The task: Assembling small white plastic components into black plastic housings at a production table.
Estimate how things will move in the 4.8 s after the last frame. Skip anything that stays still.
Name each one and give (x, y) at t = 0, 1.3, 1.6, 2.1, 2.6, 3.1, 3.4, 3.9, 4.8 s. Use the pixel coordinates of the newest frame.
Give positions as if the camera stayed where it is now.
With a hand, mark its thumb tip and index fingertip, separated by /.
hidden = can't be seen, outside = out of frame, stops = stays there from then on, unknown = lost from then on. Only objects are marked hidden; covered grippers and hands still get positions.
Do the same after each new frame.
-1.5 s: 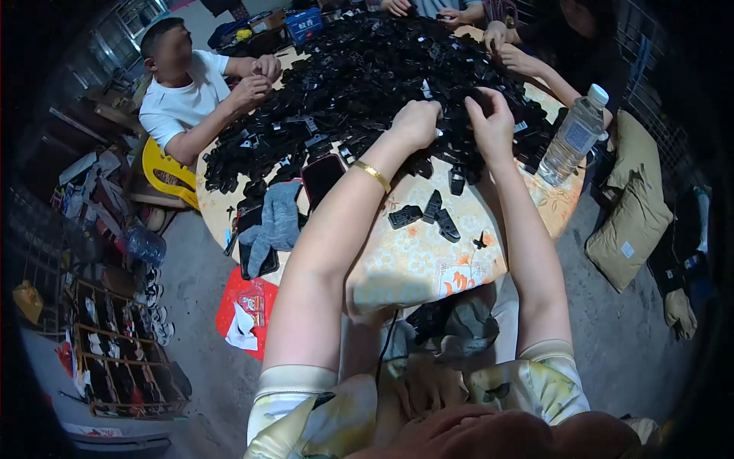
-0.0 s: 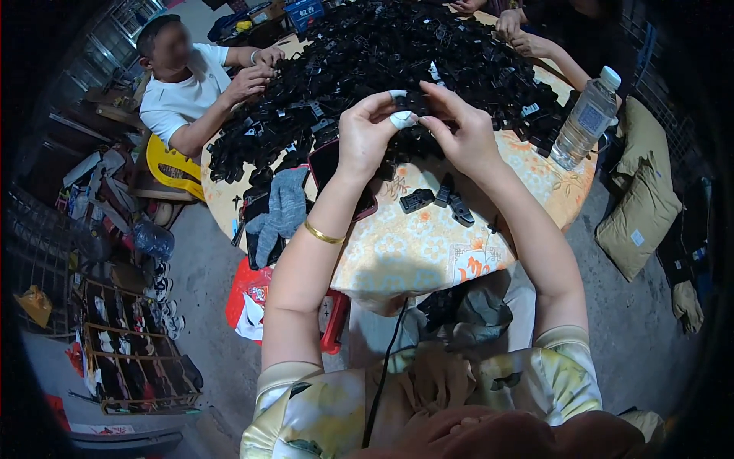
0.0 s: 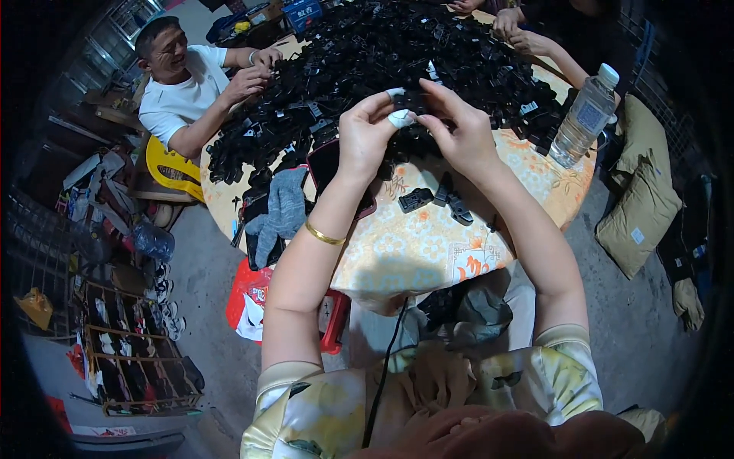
black plastic buckle housing: (413, 103) hidden hidden (463, 174) stops
black plastic buckle housing: hidden hidden (485, 172) (407, 120) (400, 129) (470, 213) stops
left hand: (413, 118)/(404, 94) (472, 165)/(470, 156) (477, 179)/(471, 161) (417, 135)/(409, 117) (395, 120)/(392, 108) (448, 176)/(449, 156) (415, 137)/(407, 117) (411, 118)/(406, 102) (410, 110)/(414, 99)
right hand: (426, 119)/(423, 82) (456, 90)/(456, 78) (465, 80)/(467, 67) (419, 127)/(416, 114) (403, 140)/(400, 120) (472, 102)/(461, 89) (454, 103)/(462, 91) (423, 120)/(424, 105) (417, 124)/(419, 91)

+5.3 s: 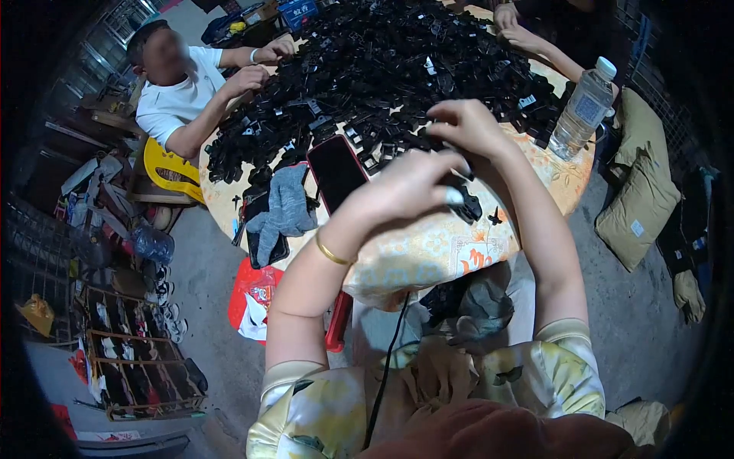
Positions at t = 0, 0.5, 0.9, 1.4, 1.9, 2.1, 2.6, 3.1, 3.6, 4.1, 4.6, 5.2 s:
black plastic buckle housing: (438, 162) (451, 206) stops
black plastic buckle housing: hidden hidden hidden hidden (420, 91) (413, 99) (437, 124) (451, 243) stops
black plastic buckle housing: hidden hidden hidden hidden hidden hidden hidden (405, 129) (409, 120) (405, 109) (410, 102) (414, 95)
left hand: (454, 194)/(459, 164) (391, 165)/(379, 134) (414, 137)/(406, 110) (433, 97)/(437, 91) (417, 97)/(414, 87) (413, 104)/(415, 94) (437, 137)/(435, 114) (408, 143)/(408, 117) (405, 128)/(405, 112) (396, 108)/(397, 96) (404, 110)/(404, 85) (412, 105)/(404, 86)
right hand: (433, 128)/(434, 114) (443, 142)/(435, 126) (476, 85)/(464, 71) (470, 74)/(474, 59) (430, 104)/(425, 79) (426, 115)/(420, 87) (495, 60)/(489, 53) (445, 113)/(457, 107) (458, 108)/(459, 104) (422, 102)/(415, 93) (423, 103)/(418, 91) (425, 109)/(424, 90)

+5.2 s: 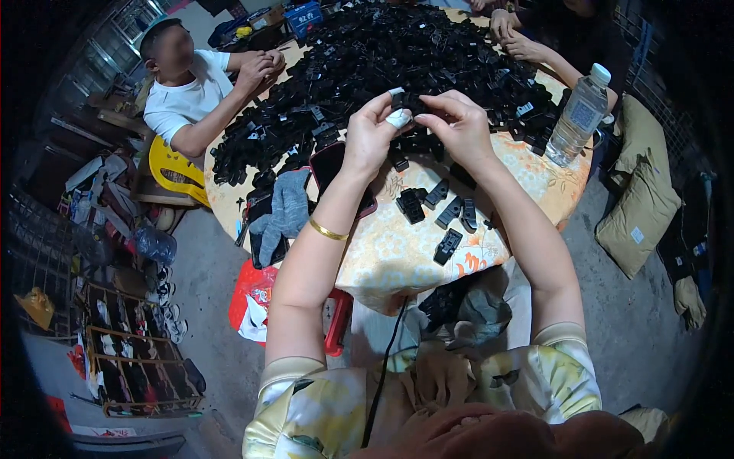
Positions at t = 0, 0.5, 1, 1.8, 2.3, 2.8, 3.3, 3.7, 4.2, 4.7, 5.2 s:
black plastic buckle housing: (411, 104) (413, 125) (437, 169) (467, 237) stops
black plastic buckle housing: hidden hidden hidden (397, 124) (404, 114) (402, 117) (385, 110) (431, 186) (412, 186) stops
black plastic buckle housing: hidden hidden hidden hidden hidden hidden hidden hidden (412, 137) (409, 114) (412, 111)
left hand: (409, 113)/(402, 96) (418, 129)/(421, 108) (458, 201)/(465, 184) (390, 109)/(402, 106) (400, 110)/(404, 95) (412, 115)/(405, 94) (401, 112)/(399, 100) (436, 177)/(439, 168) (412, 141)/(410, 132) (410, 124)/(405, 103) (407, 124)/(411, 103)
right hand: (422, 118)/(421, 99) (466, 84)/(467, 75) (457, 76)/(450, 65) (424, 125)/(415, 103) (424, 113)/(422, 106) (419, 123)/(418, 116) (428, 109)/(428, 107) (442, 89)/(442, 80) (437, 88)/(443, 77) (416, 126)/(417, 112) (421, 121)/(422, 106)

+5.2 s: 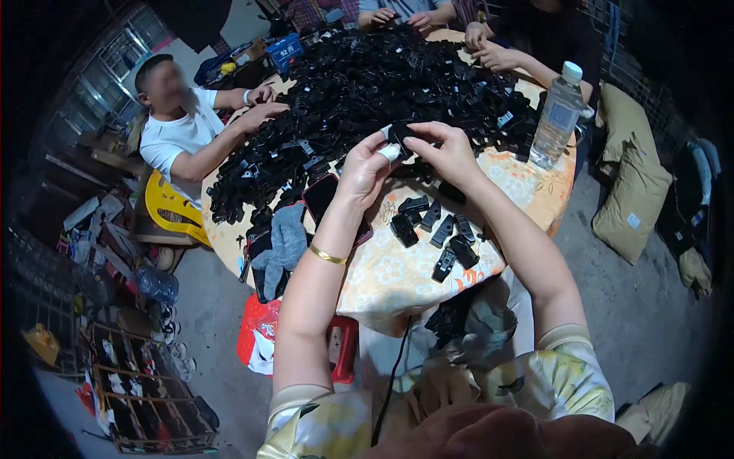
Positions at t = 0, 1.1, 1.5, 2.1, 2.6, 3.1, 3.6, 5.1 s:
black plastic buckle housing: (400, 137) (389, 140) (396, 163) (408, 202) stops
black plastic buckle housing: hidden hidden hidden (398, 150) (394, 137) (388, 144) (413, 189) (421, 214)
left hand: (397, 149)/(399, 129) (399, 143)/(394, 129) (412, 174)/(413, 164) (399, 149)/(400, 138) (388, 137)/(387, 122) (389, 136)/(381, 123) (415, 191)/(416, 183) (385, 141)/(396, 132)
right hand: (410, 145)/(410, 130) (426, 122)/(427, 102) (417, 124)/(418, 116) (414, 111)/(411, 98) (407, 145)/(406, 127) (402, 155)/(399, 141) (421, 170)/(427, 154) (406, 146)/(403, 127)

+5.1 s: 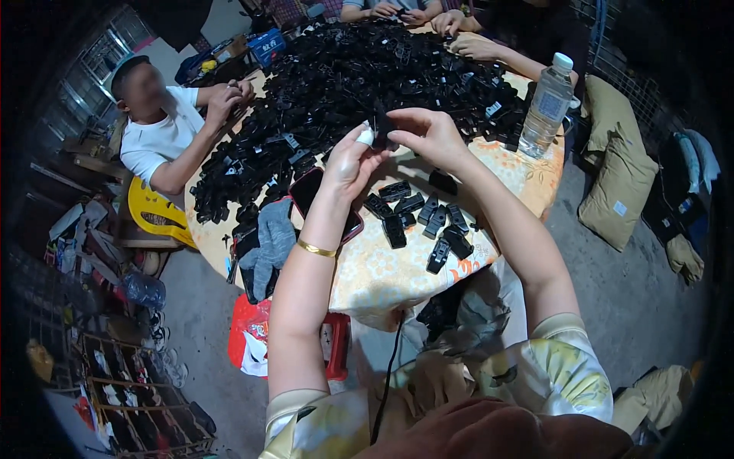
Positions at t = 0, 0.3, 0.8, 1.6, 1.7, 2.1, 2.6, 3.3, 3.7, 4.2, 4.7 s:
black plastic buckle housing: (382, 129) (384, 127) (381, 139) (428, 209) stops
black plastic buckle housing: hidden hidden hidden (378, 132) (389, 130) (382, 129) (384, 122) (380, 126) (399, 139) (415, 231) (415, 231)
left hand: (370, 132)/(381, 123) (379, 135)/(378, 120) (383, 141)/(381, 124) (379, 144)/(376, 143) (378, 131)/(383, 136) (370, 124)/(369, 119) (379, 129)/(382, 122) (384, 129)/(372, 114) (399, 157)/(398, 133) (367, 159)/(366, 139) (366, 167)/(366, 142)
right hand: (392, 136)/(388, 117) (392, 137)/(393, 120) (410, 105)/(412, 95) (403, 118)/(405, 113) (399, 116)/(399, 112) (394, 123)/(389, 112) (387, 132)/(385, 119) (392, 139)/(390, 122) (418, 103)/(420, 97) (420, 103)/(419, 103) (414, 112)/(406, 100)

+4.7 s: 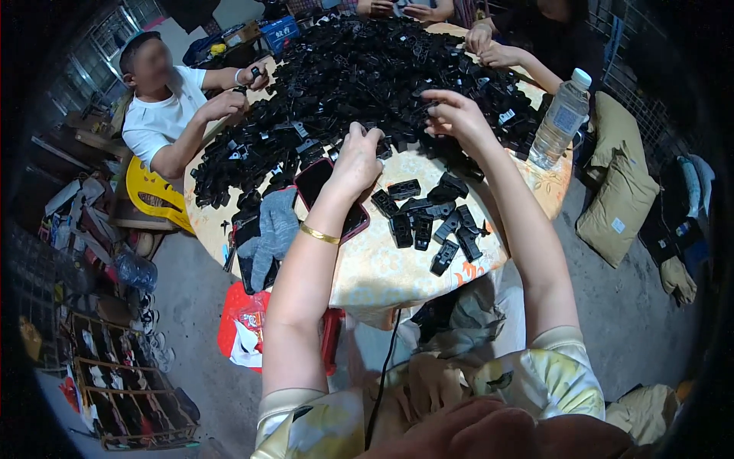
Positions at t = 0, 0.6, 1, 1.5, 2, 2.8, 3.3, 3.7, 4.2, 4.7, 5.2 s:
black plastic buckle housing: (381, 142) (392, 131) (391, 128) (400, 145) (435, 176) hidden hidden (416, 207) stops
black plastic buckle housing: hidden hidden hidden hidden hidden hidden (386, 119) (398, 123) (395, 123) (403, 142) (431, 224)
left hand: (377, 163)/(379, 137) (377, 135)/(381, 134) (380, 124)/(394, 116) (392, 138)/(404, 135) (427, 185)/(434, 168) (386, 113)/(395, 104) (383, 127)/(382, 110) (393, 138)/(396, 125) (398, 126)/(397, 114) (400, 139)/(403, 129) (419, 139)/(424, 126)
right hand: (431, 111)/(423, 98) (405, 124)/(401, 117) (406, 128)/(402, 116) (408, 147)/(401, 128) (434, 115)/(438, 112) (426, 110)/(429, 100) (400, 134)/(400, 107) (406, 128)/(402, 109) (403, 135)/(400, 107) (455, 90)/(459, 82) (459, 108)/(464, 98)

